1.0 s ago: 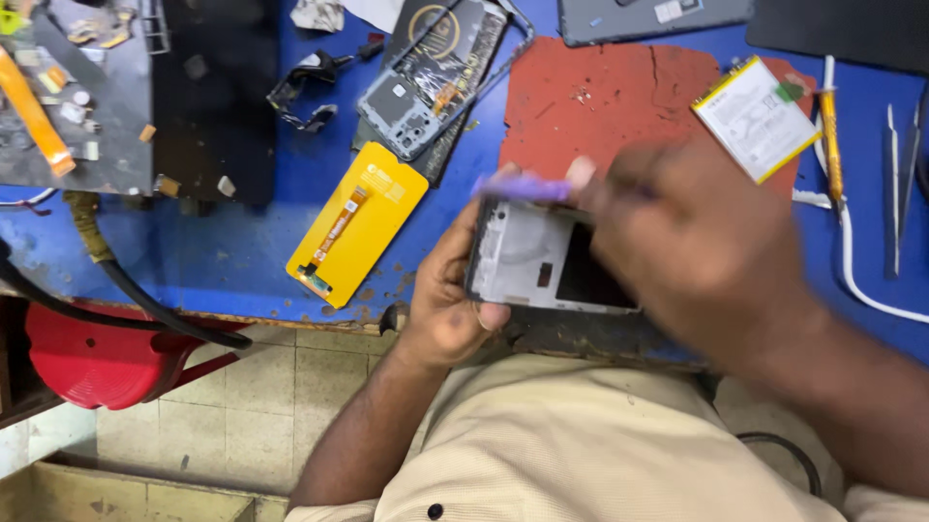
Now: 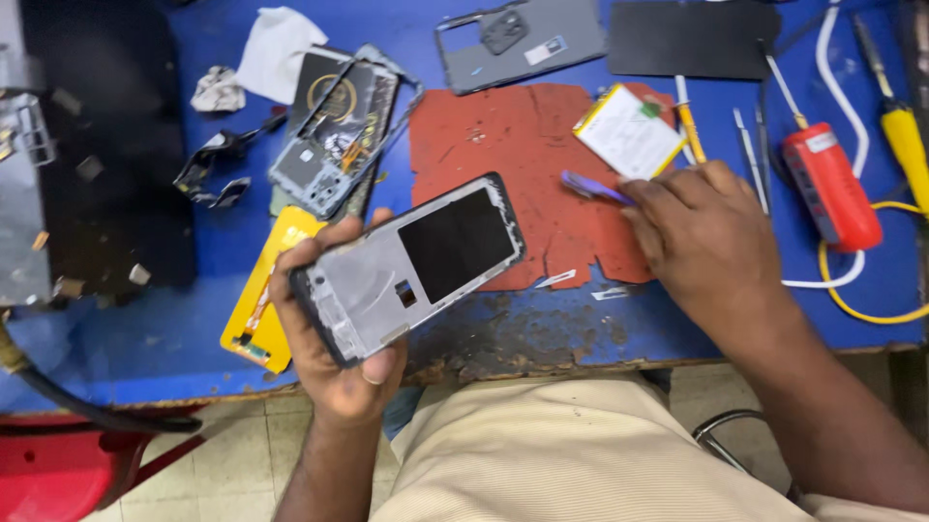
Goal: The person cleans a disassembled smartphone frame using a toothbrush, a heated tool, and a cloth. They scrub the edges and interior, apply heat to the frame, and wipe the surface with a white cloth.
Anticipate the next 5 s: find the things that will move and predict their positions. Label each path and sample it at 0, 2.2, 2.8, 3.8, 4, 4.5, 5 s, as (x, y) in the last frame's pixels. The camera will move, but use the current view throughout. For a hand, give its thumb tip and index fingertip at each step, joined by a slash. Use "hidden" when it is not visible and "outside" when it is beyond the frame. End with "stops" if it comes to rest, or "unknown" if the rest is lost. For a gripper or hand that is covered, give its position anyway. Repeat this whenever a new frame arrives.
gray and black smartphone frame: (408, 270) (424, 263) (436, 266) (443, 275) (442, 276) (445, 277) (454, 280)
purple toothbrush: (627, 200) (652, 205) stops
red electric tool with metal tip: (829, 186) hidden (584, 287) (585, 291) (586, 291) (587, 292) (577, 292)
left hand: (387, 370)/(304, 254) (270, 259)/(346, 186) (301, 278)/(363, 213) (306, 282)/(373, 217) (307, 282)/(373, 217) (309, 283)/(378, 218) (326, 291)/(393, 216)
right hand: (631, 219)/(629, 186) (770, 194)/(799, 158) (572, 310)/(583, 252) (568, 316)/(581, 257) (571, 318)/(583, 256) (573, 314)/(582, 257) (565, 318)/(576, 256)

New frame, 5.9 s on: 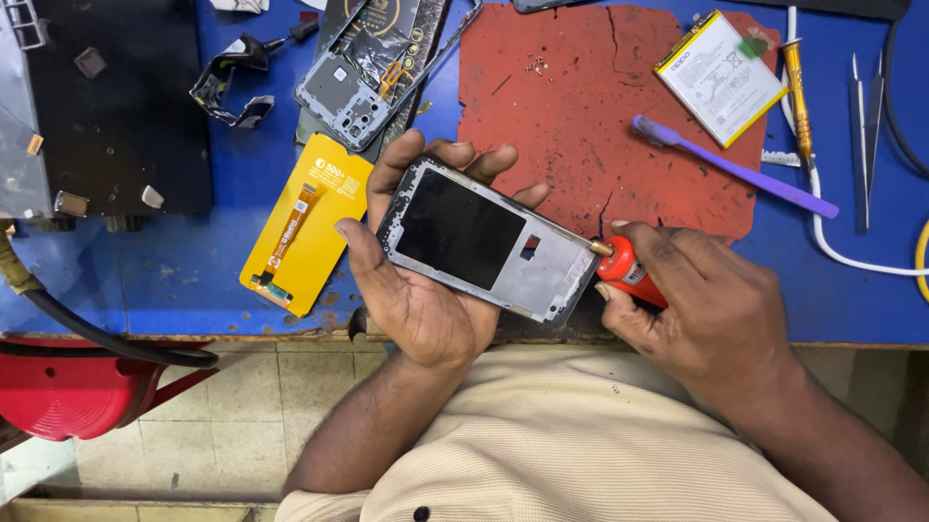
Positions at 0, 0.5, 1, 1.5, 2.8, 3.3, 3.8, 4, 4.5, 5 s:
gray and black smartphone frame: (485, 239) (485, 241) (511, 250) (535, 267) (518, 316) (512, 319) (515, 324) (509, 328) (496, 349) (511, 320)
red electric tool with metal tip: (631, 270) (630, 269) (619, 268) (616, 263) (674, 227) (676, 234) (635, 244) (635, 237) (641, 131) (632, 164)
left hand: (334, 231)/(419, 154) (337, 231)/(422, 158) (377, 239)/(459, 151) (404, 245)/(506, 167) (445, 184)/(555, 208) (440, 181)/(555, 211) (442, 183)/(570, 218) (451, 186)/(576, 227) (489, 193)/(597, 249) (478, 155)/(584, 205)
right hand: (608, 295)/(631, 228) (608, 295)/(632, 228) (595, 291)/(624, 227) (594, 285)/(624, 221) (656, 247)/(676, 186) (654, 254)/(677, 191) (625, 278)/(635, 206) (625, 264)/(629, 197) (604, 202)/(553, 180) (591, 235)/(539, 222)

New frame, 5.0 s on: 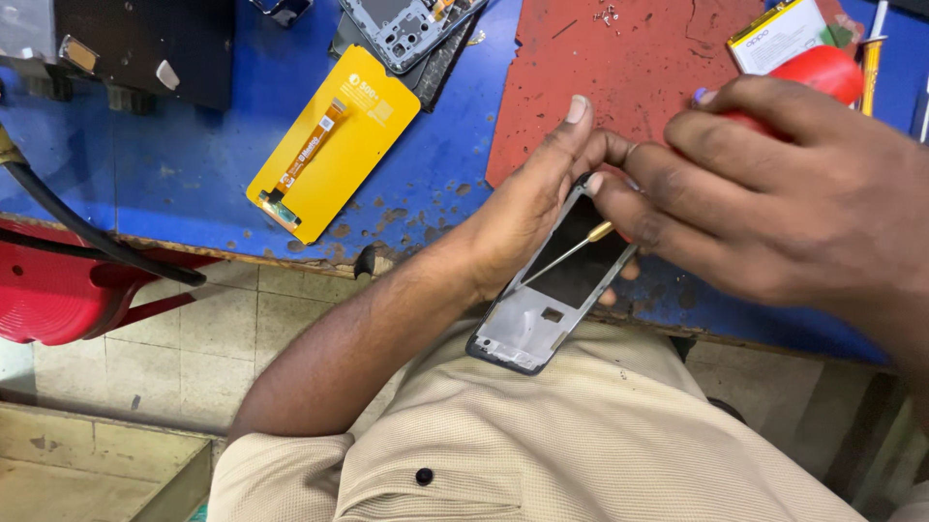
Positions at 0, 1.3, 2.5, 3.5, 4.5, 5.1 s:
gray and black smartphone frame: (562, 281) (427, 106) (403, 108) (408, 104) (395, 104) (407, 108)
red electric tool with metal tip: (748, 128) (628, 250) (644, 254) (667, 255) (699, 242) (714, 222)
left hand: (573, 94)/(657, 174) (190, 87)/(343, 16) (156, 88)/(302, 5) (167, 73)/outside (172, 81)/outside (178, 68)/outside
right hand: (673, 202)/(625, 178) (612, 267)/(629, 206) (623, 286)/(644, 217) (644, 295)/(666, 220) (658, 264)/(690, 193) (688, 245)/(712, 169)

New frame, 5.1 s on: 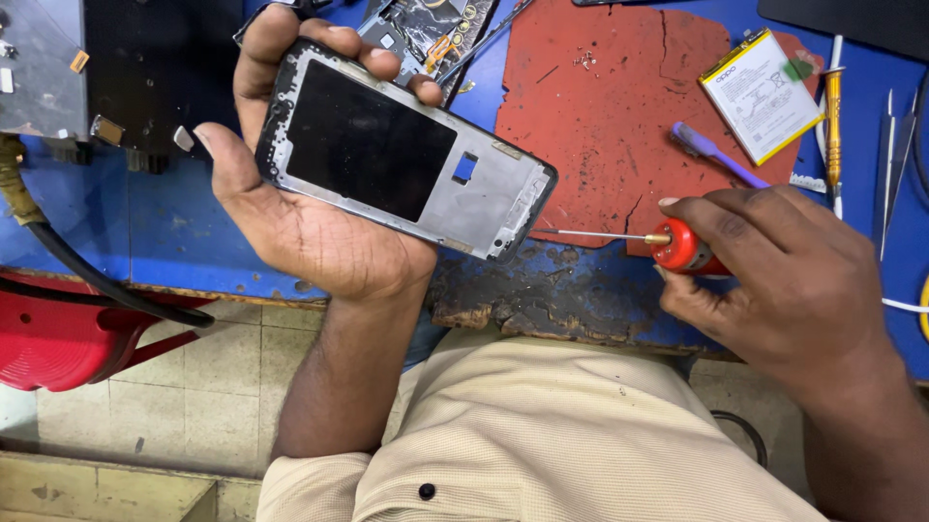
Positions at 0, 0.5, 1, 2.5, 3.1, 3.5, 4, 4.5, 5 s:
gray and black smartphone frame: (402, 158) (416, 158) (475, 176) (491, 161) (472, 143) (392, 119) (404, 120) (405, 117) (384, 117)
red electric tool with metal tip: (688, 249) (714, 232) (682, 239) (651, 239) (612, 255) (623, 239) (605, 243) (600, 240) (865, 126)
left hand: (204, 134)/(312, 63) (222, 122)/(337, 57) (381, 13)/(507, 37) (426, 20)/(527, 45) (368, 18)/(488, 21) (191, 66)/(327, 49) (207, 100)/(318, 50) (208, 102)/(318, 43) (190, 98)/(301, 30)
right hand: (668, 271)/(681, 202) (686, 253)/(702, 176) (694, 244)/(682, 192) (669, 254)/(651, 199) (631, 270)/(615, 216) (631, 260)/(619, 198) (602, 259)/(602, 198) (589, 256)/(597, 193) (794, 134)/(834, 62)

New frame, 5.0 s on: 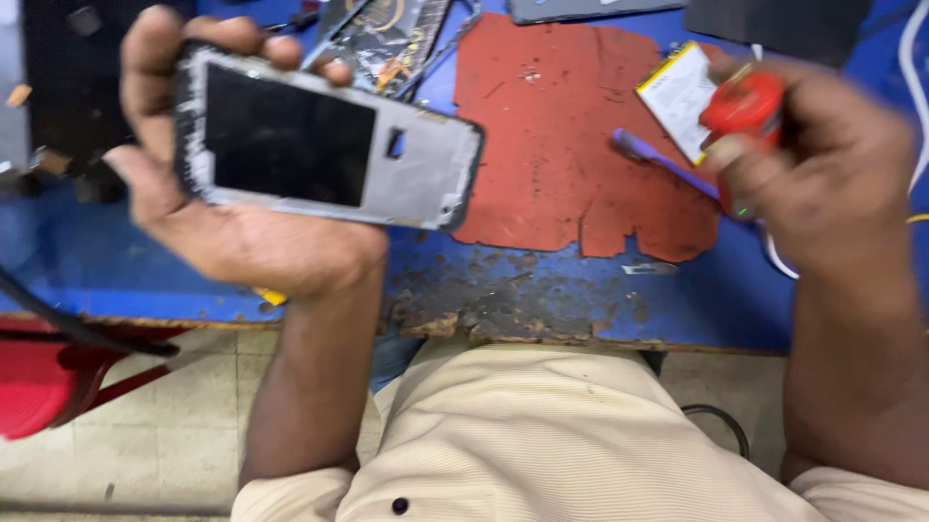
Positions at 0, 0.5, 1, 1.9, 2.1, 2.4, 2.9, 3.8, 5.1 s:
gray and black smartphone frame: (322, 149) (360, 166) (376, 173) (390, 232) (402, 270) (422, 257) (382, 234) (409, 297) (549, 202)
red electric tool with metal tip: (745, 130) (857, 151) (868, 163) (908, 182) (917, 187) stops
white wiping cloth: hidden outside outside outside outside outside outside outside (714, 231)
left hand: (121, 144)/(231, 74) (176, 138)/(282, 80) (201, 144)/(305, 91) (226, 156)/(339, 104) (233, 167)/(383, 127) (280, 182)/(424, 111) (197, 178)/(390, 85) (341, 240)/(387, 196) (503, 59)/(575, 89)
right hand: (702, 140)/(727, 76) (865, 110)/(851, 81) (855, 120)/(874, 91) (747, 112)/(760, 85) (585, 152)/(587, 111) (425, 331)/(418, 170) (425, 360)/(393, 272) outside (742, 116)/(728, 148)

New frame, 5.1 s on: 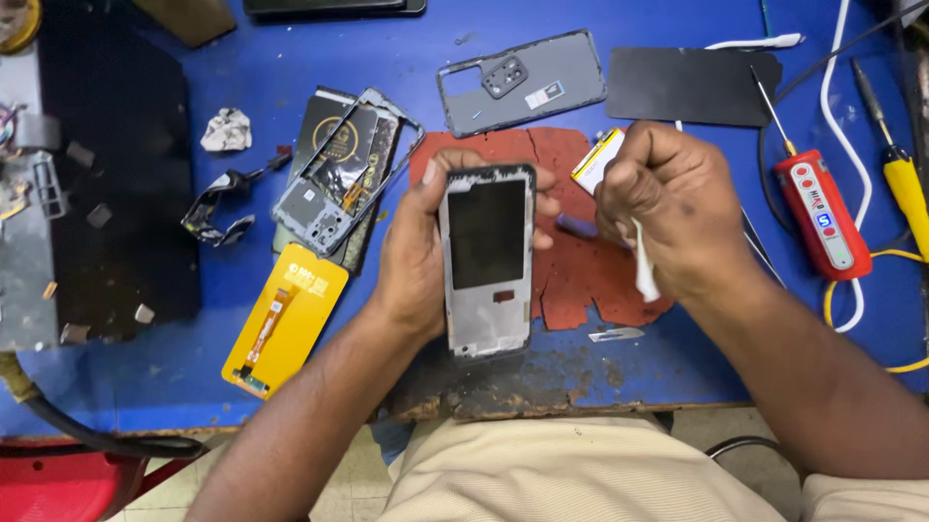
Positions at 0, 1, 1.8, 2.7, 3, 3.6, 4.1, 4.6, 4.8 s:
gray and black smartphone frame: (488, 261) (509, 266) (505, 270) (510, 288) stops
white wiping cloth: (643, 264) (525, 189) (541, 191) (527, 188) (529, 194) (535, 197) (534, 199) (528, 196) (526, 196)
left hand: (427, 158)/(490, 169) (478, 202)/(509, 205) (462, 189)/(502, 206) (465, 191)/(510, 214) (467, 195)/(511, 215) (470, 200)/(512, 217) stops
right hand: (622, 171)/(630, 194) (536, 225)/(534, 203) (545, 223)/(550, 205) (525, 223)/(531, 203) (526, 225)/(531, 203) stops

